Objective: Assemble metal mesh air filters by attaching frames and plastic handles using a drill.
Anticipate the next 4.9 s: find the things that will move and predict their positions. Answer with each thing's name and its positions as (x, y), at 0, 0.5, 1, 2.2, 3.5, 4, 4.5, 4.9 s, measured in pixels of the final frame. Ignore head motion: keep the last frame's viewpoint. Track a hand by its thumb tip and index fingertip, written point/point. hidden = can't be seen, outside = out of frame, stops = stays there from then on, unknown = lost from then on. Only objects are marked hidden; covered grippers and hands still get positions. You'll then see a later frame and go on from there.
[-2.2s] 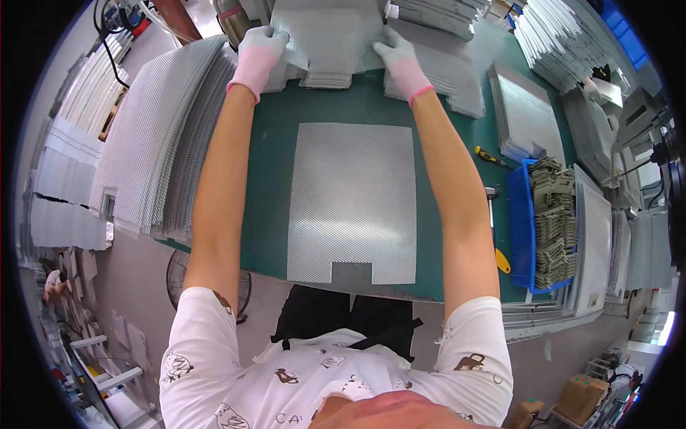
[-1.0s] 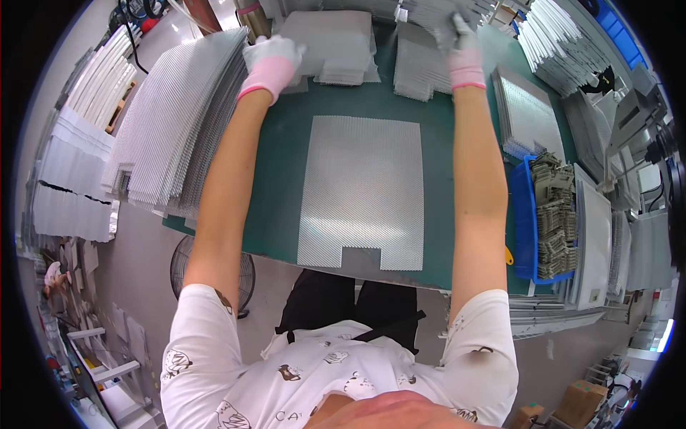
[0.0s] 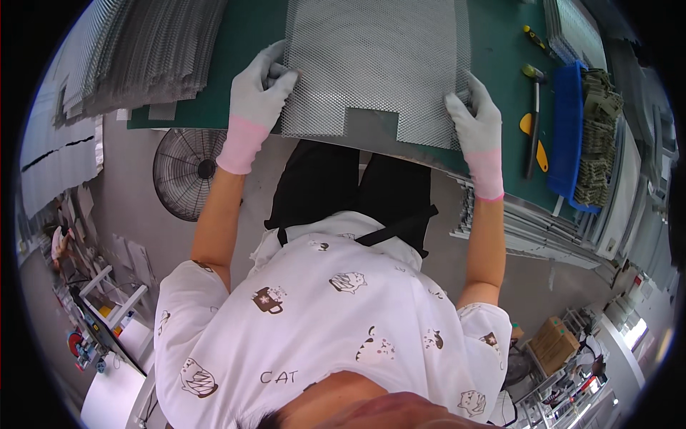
notched metal mesh sheet: (375, 54) (374, 52) (372, 49) (399, 51) hidden hidden hidden hidden
notched metal mesh sheet: hidden hidden hidden outside (414, 71) (397, 68) (403, 62) (404, 60)
left hand: (296, 74)/(283, 45) (294, 71)/(287, 42) (294, 75)/(276, 41) (349, 100)/(366, 66) (348, 57)/(324, 22) (338, 80)/(318, 50) (342, 78)/(318, 43) (353, 86)/(367, 78)
right hand: (449, 94)/(467, 74) (442, 96)/(460, 75) (432, 104)/(450, 76) outside (477, 108)/(496, 95) (457, 113)/(477, 98) (459, 108)/(482, 95) (445, 20)/(454, 9)

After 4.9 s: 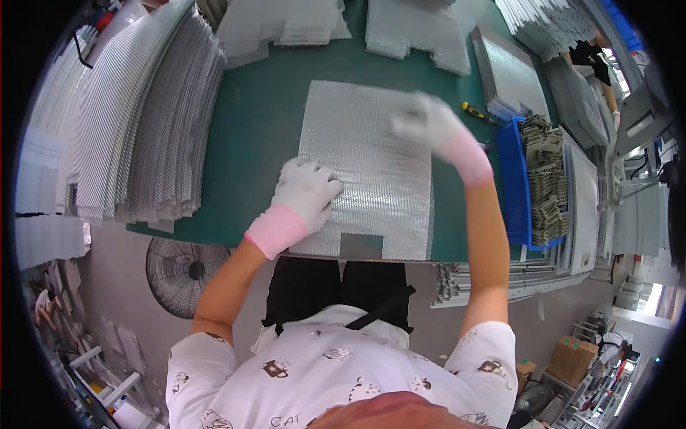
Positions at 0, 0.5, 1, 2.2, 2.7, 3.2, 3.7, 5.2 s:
notched metal mesh sheet: (281, 16) (281, 16) (354, 112) (361, 169) (364, 167) (371, 163) (371, 163) hidden
notched metal mesh sheet: (514, 75) (514, 75) (514, 75) (514, 75) (514, 75) (514, 75) (508, 69) (360, 169)
left hand: (326, 201)/(336, 191) (336, 182)/(342, 172) (239, 127)/(251, 108) (308, 183)/(291, 151) (313, 176)/(298, 146) (320, 220)/(338, 203) (322, 211)/(335, 199) (308, 185)/(286, 148)
right hand: (394, 127)/(401, 110) outside (453, 183)/(455, 120) (423, 212)/(432, 199) (368, 249)/(374, 205) (466, 102)/(471, 96) (518, 57)/(525, 69) (432, 209)/(437, 195)

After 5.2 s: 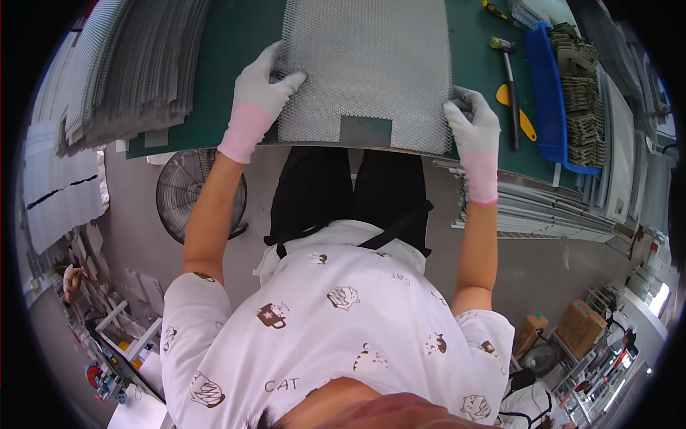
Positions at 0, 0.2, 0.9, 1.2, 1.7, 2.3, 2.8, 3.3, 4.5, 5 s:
notched metal mesh sheet: (367, 64) (366, 63) (371, 66) (368, 50) (368, 50) (368, 50) (376, 69) (370, 85) (376, 99) (377, 80)
olive plastic handle: hidden hidden hidden hidden hidden hidden (512, 190) (421, 198) (389, 172) (390, 177)
left hand: (303, 76)/(279, 44) (305, 81)/(284, 50) (307, 79)/(282, 44) (334, 123)/(352, 77) (313, 110)/(339, 75) (311, 110)/(334, 77) (344, 125)/(358, 89) (329, 181)/(327, 174) (351, 173)/(355, 173) (410, 152)/(410, 144)
right hand: (449, 103)/(456, 91) (445, 108)/(451, 96) (357, 162)/(365, 100) (354, 166)/(357, 105) (598, 65)/(598, 53) (595, 57)/(595, 47) (539, 221)/(533, 181) (422, 203)/(428, 189) (394, 170)/(389, 167) (389, 174)/(387, 169)

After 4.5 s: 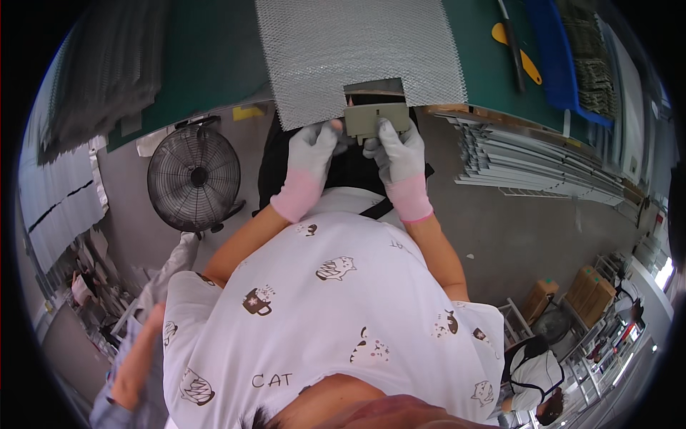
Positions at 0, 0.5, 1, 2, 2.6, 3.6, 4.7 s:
notched metal mesh sheet: (356, 45) (354, 25) (358, 24) (371, 47) outside stops
olive plastic handle: (376, 119) (382, 125) (384, 124) (382, 112) (369, 62) stops
left hand: (335, 126)/(341, 128) (399, 96)/(398, 88) (395, 97)/(396, 89) (365, 65)/(382, 34) (340, 33)/(376, 5) (262, 161)/(278, 167) (289, 98)/(314, 98)
right hand: (384, 119)/(378, 118) (379, 123)/(376, 119) (382, 117)/(378, 117) (391, 118)/(378, 120) (429, 148)/(429, 145) (472, 208)/(459, 207) (451, 108)/(432, 95)

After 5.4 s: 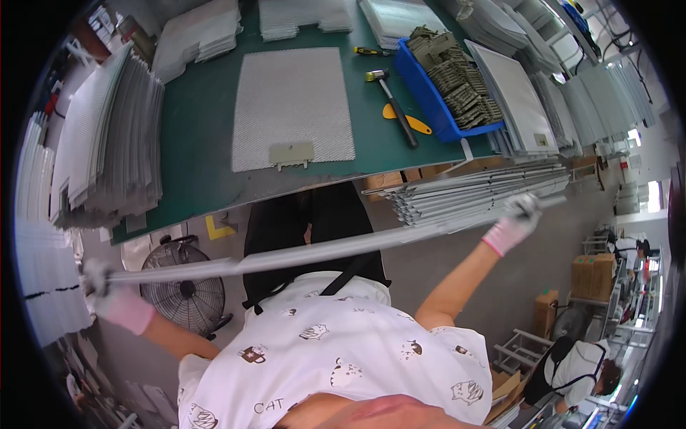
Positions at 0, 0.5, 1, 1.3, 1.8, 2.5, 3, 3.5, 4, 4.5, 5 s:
notched metal mesh sheet: (292, 105) (292, 105) (292, 105) (292, 105) (289, 110) (287, 109) (284, 111) (280, 112) stops
aluminium frame strip: (316, 252) (299, 289) (313, 311) (324, 305) (322, 304) stops
left hand: (81, 278)/(81, 279) (223, 113)/(245, 113) (228, 161)/(234, 154) (228, 164)/(233, 160) (224, 157)/(235, 161) (232, 170)/(234, 170) (224, 169)/(229, 167) (225, 173)/(232, 174) (227, 177)/(230, 172) (226, 171)/(233, 171) (230, 167)/(234, 168)
right hand: (543, 207)/(541, 195) (432, 28)/(402, 33) (350, 144)/(358, 148) (353, 138)/(364, 135) (364, 141)/(367, 140) (359, 144)/(363, 138) (358, 141)/(359, 133) (354, 142)/(357, 134) (350, 142)/(353, 138) (349, 142)/(353, 138) (351, 134)/(351, 139)

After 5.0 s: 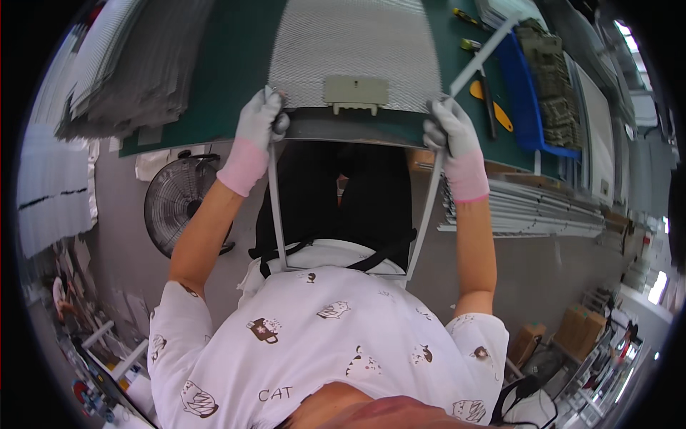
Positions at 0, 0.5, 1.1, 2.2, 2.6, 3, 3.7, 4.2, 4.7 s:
notched metal mesh sheet: (354, 48) (358, 48) (364, 50) (316, 32) hidden outside outside (384, 32) (380, 34)
olive plastic handle: (355, 91) (357, 92) (366, 94) (298, 134) outside outside (398, 37) (377, 67) (363, 84)
aluminium frame strip: (345, 273) (348, 274) (348, 273) (361, 272) (385, 97) (392, 79) (382, 95) (366, 88) (361, 93)
left hand: (280, 91)/(284, 94) (282, 87)/(286, 91) (289, 89)/(295, 93) (178, 139)/(182, 101) unknown
right hand: (436, 101)/(432, 106) (434, 94)/(431, 100) (439, 98)/(425, 88) (446, 98)/(423, 39) unknown

